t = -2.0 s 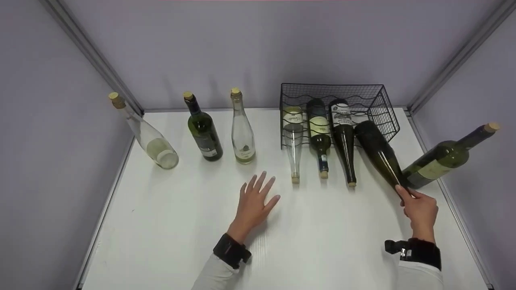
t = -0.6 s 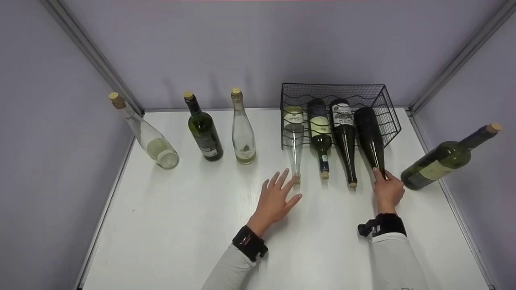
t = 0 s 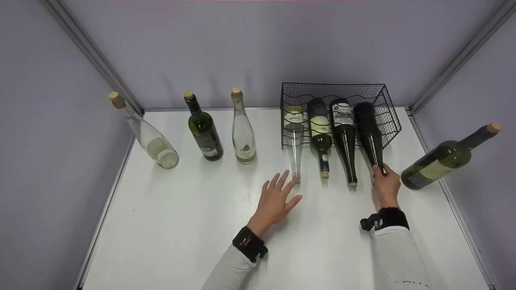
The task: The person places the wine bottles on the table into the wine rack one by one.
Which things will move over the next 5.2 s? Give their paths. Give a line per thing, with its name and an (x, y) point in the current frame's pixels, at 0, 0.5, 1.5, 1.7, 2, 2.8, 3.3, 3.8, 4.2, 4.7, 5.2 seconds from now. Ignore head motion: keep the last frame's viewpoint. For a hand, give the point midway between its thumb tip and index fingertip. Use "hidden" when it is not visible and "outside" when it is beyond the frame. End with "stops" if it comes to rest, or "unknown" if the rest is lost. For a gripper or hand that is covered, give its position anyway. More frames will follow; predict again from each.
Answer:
green wine bottle with cream and grey label: (444, 159) (444, 159) (444, 159) (444, 159) (444, 159) (444, 159) (444, 159) (445, 158) (443, 159) (438, 160) (433, 157)
right hand: (378, 163) (379, 161) (378, 162) (378, 162) (381, 163) (426, 175) (436, 166) (433, 164) (431, 165) (428, 166) (426, 163)

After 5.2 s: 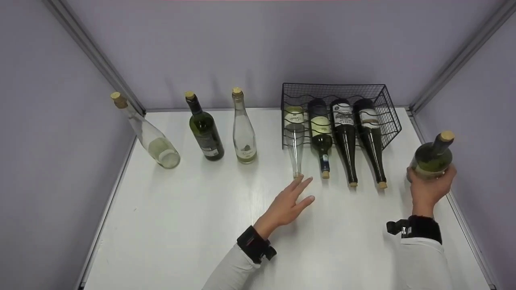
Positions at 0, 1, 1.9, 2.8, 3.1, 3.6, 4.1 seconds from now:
green wine bottle with cream and grey label: (433, 157) (384, 156) (348, 163) (327, 155) (318, 151) (307, 148) (304, 143)
left hand: (312, 187) (304, 171) (311, 177) (306, 181) (301, 177) (296, 175) (295, 171)
right hand: (427, 162) (394, 155) (356, 158) (335, 148) (330, 147) (318, 151) (318, 156)

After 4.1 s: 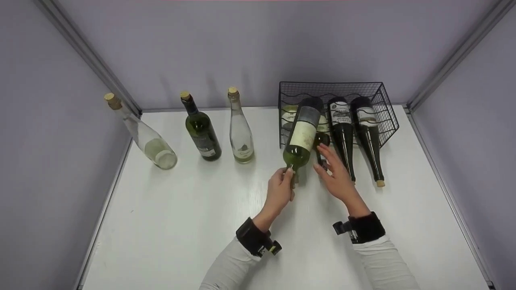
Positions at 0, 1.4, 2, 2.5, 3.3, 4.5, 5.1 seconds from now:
green wine bottle with cream and grey label: (301, 143) (296, 128) (295, 121) (295, 117) stops
left hand: (292, 170) (295, 154) (296, 148) (296, 140) (294, 134) (283, 150) (248, 152)
right hand: (315, 156) (318, 160) (318, 161) (318, 162) (319, 164) (299, 171) (287, 182)

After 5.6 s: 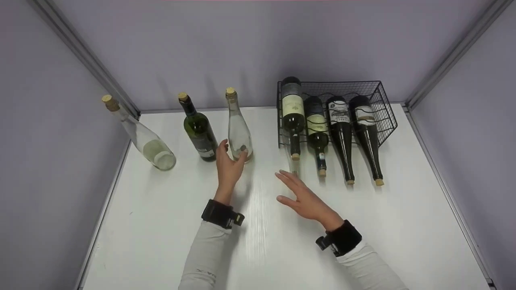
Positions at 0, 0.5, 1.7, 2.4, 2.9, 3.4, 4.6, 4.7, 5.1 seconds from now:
clear wine bottle with white and yellow label: (239, 130) (239, 131) (243, 136) (249, 141) (255, 150) (262, 160) (259, 158) (259, 157) (264, 149)
left hand: (235, 145) (238, 136) (242, 141) (245, 144) (247, 149) (252, 155) (255, 153) (255, 153) (259, 156)
right hand: (276, 185) (271, 181) (262, 174) (269, 167) (283, 158) (287, 166) (284, 182) (284, 182) (288, 177)

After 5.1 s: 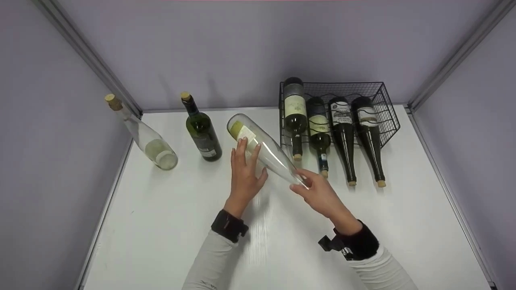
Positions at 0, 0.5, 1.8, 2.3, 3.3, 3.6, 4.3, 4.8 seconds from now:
clear wine bottle with white and yellow label: (266, 150) (284, 129) (324, 121) (324, 121) (322, 117) stops
left hand: (261, 157) (265, 158) (277, 159) (279, 158) (287, 159) (288, 160) (292, 160) (294, 161)
right hand: (290, 177) (305, 166) (328, 157) (326, 155) (326, 143) stops

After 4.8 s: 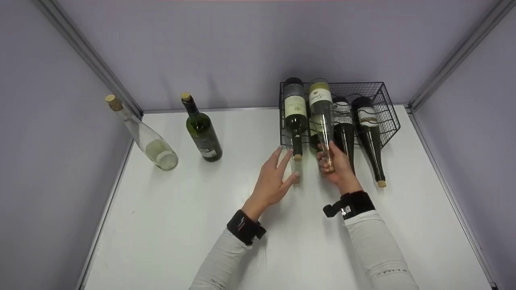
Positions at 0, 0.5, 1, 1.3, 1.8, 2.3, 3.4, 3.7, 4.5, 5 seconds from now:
left hand: (294, 161) (298, 162) (299, 163) (294, 162) (284, 160) (267, 160) (208, 150) (201, 145) (202, 138) (202, 132)
right hand: (324, 144) (328, 145) (326, 145) (325, 145) (331, 144) (341, 143) (287, 157) (271, 162) unknown

